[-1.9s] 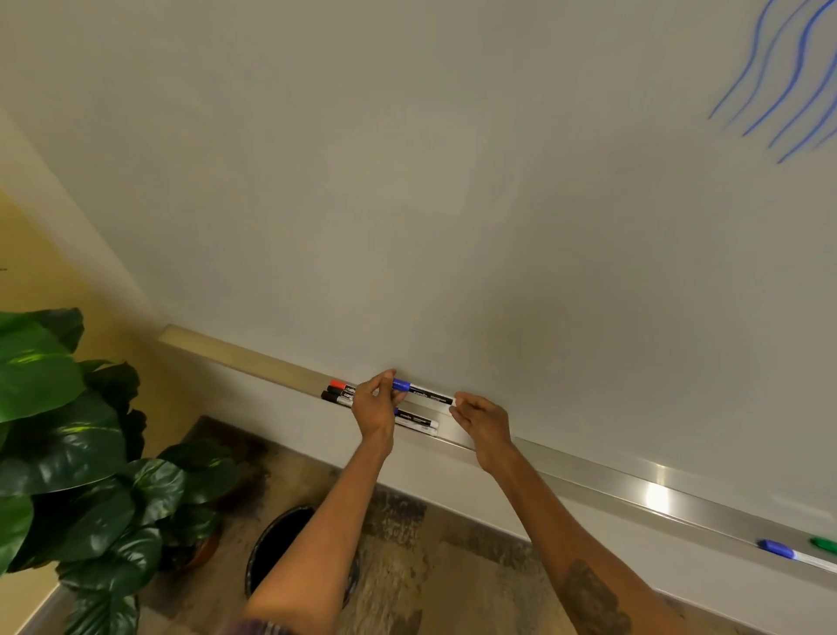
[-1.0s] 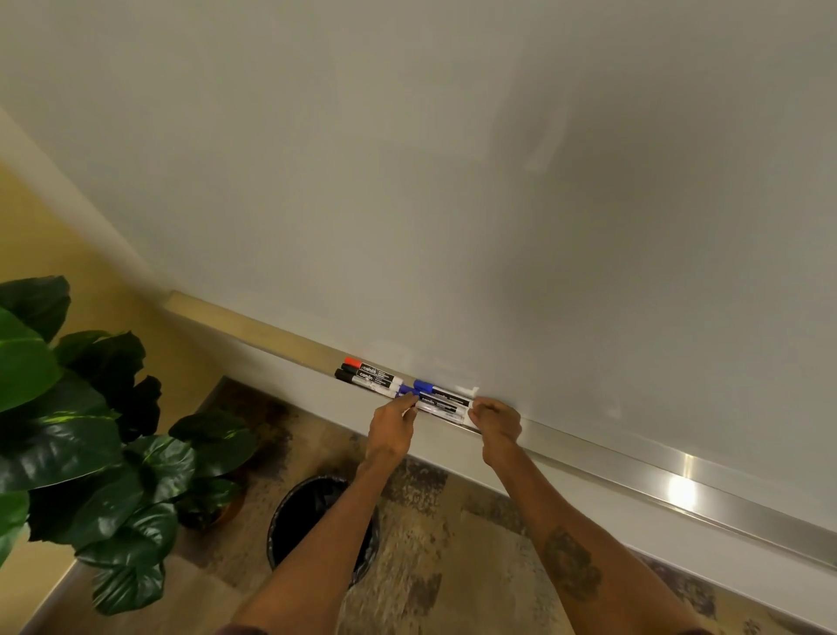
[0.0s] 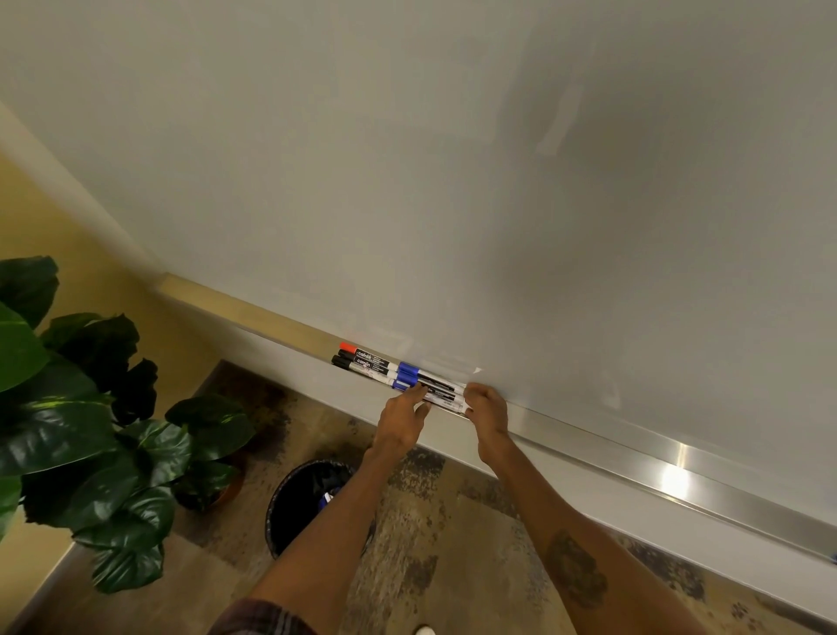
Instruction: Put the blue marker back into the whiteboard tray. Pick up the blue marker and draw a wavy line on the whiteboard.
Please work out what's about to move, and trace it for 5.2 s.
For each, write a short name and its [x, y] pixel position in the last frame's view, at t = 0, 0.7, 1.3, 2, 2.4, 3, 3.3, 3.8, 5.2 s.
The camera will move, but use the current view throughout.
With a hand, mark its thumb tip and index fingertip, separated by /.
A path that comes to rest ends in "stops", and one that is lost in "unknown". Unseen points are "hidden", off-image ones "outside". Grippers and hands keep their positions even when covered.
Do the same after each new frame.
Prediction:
left hand: [427, 405]/[423, 388] [479, 413]/[476, 392] [698, 479]/[688, 454] outside outside outside outside outside outside
right hand: [464, 393]/[462, 393] [526, 410]/[519, 401] [746, 490]/[737, 468] outside outside outside outside outside outside

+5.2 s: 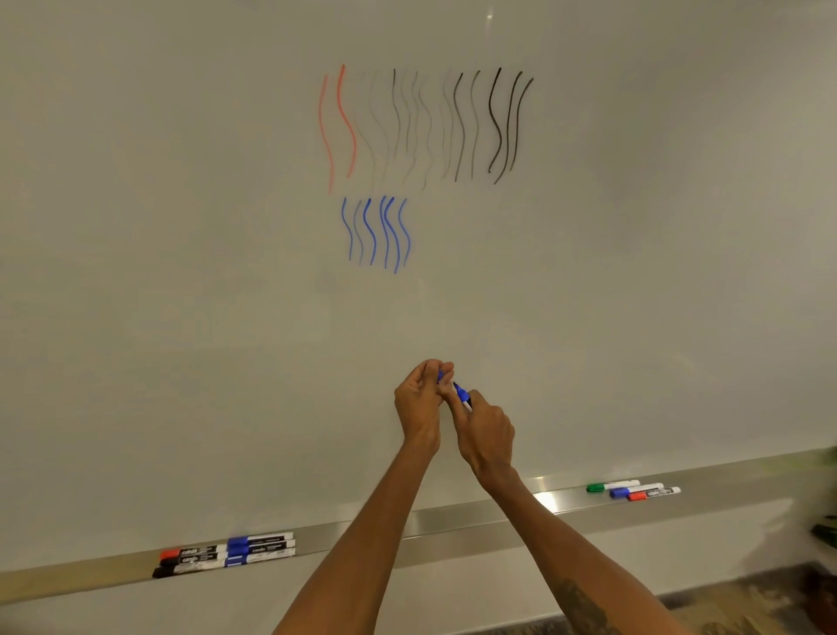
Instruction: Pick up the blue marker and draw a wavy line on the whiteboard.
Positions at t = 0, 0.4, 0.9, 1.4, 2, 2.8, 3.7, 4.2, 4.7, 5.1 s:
blue marker: [468, 402] [466, 330] [440, 275] [437, 252] [430, 243] [426, 290] [435, 298] [387, 317] [388, 339] [381, 345]
left hand: [432, 365]/[442, 363] [397, 304]/[399, 294] [339, 249]/[322, 224] [329, 230]/[314, 210] [330, 238]/[321, 218] [327, 237]/[321, 222] [325, 238]/[315, 220] [311, 283]/[308, 273] [331, 316]/[334, 306] [332, 331]/[337, 320]
right hand: [452, 392]/[464, 407] [457, 336]/[470, 309] [434, 283]/[434, 258] [431, 256]/[433, 234] [422, 242]/[429, 224] [424, 290]/[424, 273] [432, 299]/[426, 282] [392, 317]/[382, 310] [390, 337]/[381, 330] [382, 346]/[376, 338]

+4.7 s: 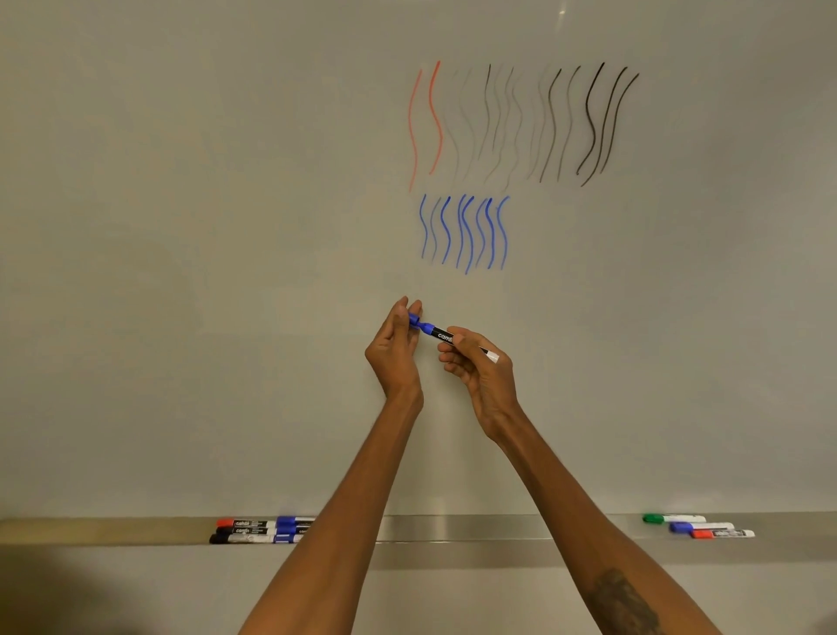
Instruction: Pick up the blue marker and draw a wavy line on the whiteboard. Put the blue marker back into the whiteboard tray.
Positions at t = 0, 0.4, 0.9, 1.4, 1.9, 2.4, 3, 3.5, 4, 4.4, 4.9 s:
blue marker: [458, 342] [450, 347] [430, 380] [374, 459] [362, 508] [371, 532] [361, 536] [371, 536] stops
left hand: [402, 313]/[405, 304] [401, 328]/[406, 317] [386, 368]/[391, 360] [342, 443]/[345, 439] [327, 505]/[326, 503] [327, 530]/[327, 518] [331, 538]/[326, 521] [373, 523]/[372, 507] [485, 514]/[487, 503] [570, 518]/[567, 507] [605, 530]/[601, 517]
right hand: [461, 339]/[450, 331] [450, 347]/[444, 339] [427, 380]/[418, 379] [389, 469]/[385, 461] [384, 512]/[377, 509] [395, 528]/[385, 525] [393, 534]/[381, 525] [423, 513]/[417, 503] [535, 506]/[528, 493] [643, 516]/[638, 504] [680, 518]/[672, 511]

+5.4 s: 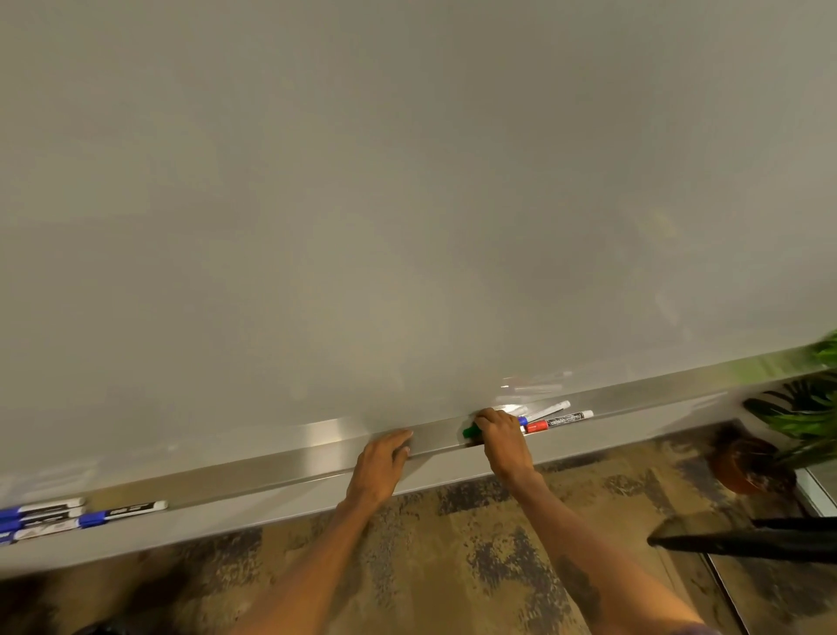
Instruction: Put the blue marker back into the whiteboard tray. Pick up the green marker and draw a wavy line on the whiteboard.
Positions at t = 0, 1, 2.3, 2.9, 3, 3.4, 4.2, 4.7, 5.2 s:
green marker: [481, 428] [330, 422] [235, 437] [90, 259] [57, 241] [3, 184] outside outside outside
left hand: [406, 447]/[410, 428] [270, 425]/[286, 414] outside/[25, 406] outside outside outside outside outside outside
right hand: [475, 442]/[474, 418] [285, 445]/[290, 426] [89, 486]/[161, 488] outside outside outside outside outside outside

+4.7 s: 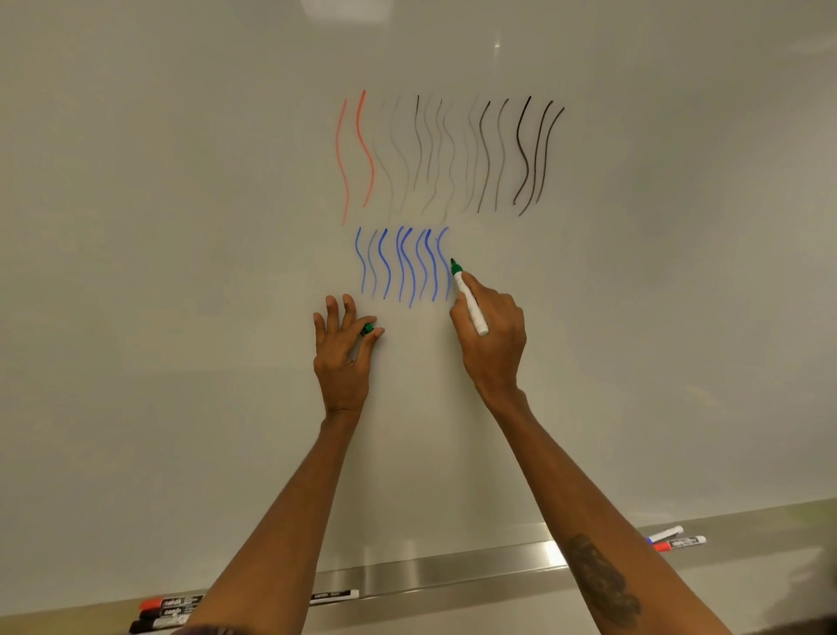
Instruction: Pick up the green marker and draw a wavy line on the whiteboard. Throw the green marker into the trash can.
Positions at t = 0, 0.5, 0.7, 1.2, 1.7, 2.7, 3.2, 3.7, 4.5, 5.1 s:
green marker: [468, 297] [487, 278] [480, 286] [451, 372] [393, 433] [362, 459] [335, 491] [242, 601] outside hidden
left hand: [378, 329]/[371, 321] [377, 332]/[370, 319] [373, 331]/[367, 317] [359, 334]/[358, 317] [333, 405]/[341, 401] [315, 442]/[327, 437] [298, 477]/[305, 470] [195, 584]/[212, 575] outside outside
right hand: [466, 304]/[468, 281] [481, 280]/[483, 257] [478, 288]/[480, 266] [448, 373]/[442, 363] [400, 431]/[386, 425] [363, 463]/[360, 452] [334, 493]/[330, 503] [248, 610]/[236, 609] outside outside

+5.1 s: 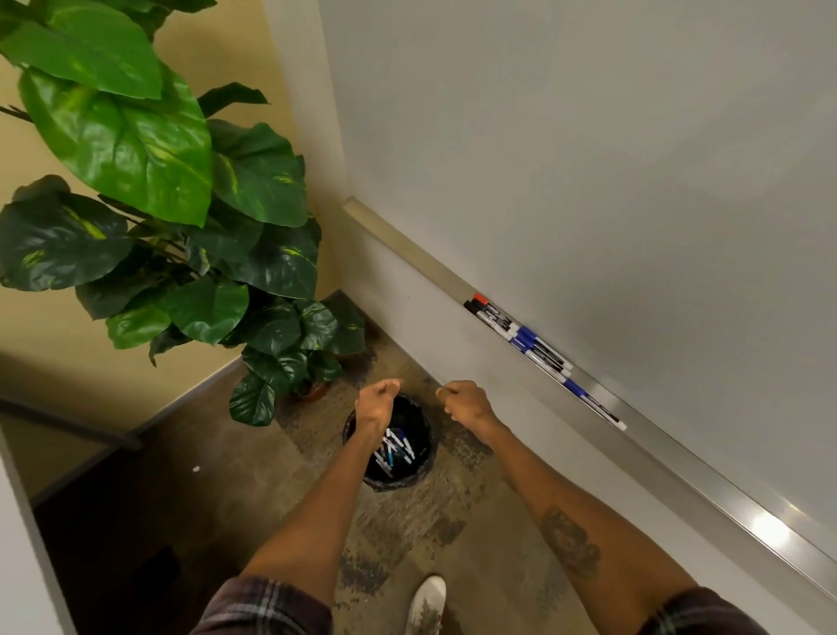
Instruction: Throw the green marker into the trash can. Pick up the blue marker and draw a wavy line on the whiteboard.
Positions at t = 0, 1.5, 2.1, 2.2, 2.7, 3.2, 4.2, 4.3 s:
left hand: [395, 383]/[402, 385] outside outside outside outside outside outside outside
right hand: [439, 392]/[439, 406] outside outside outside outside outside outside outside

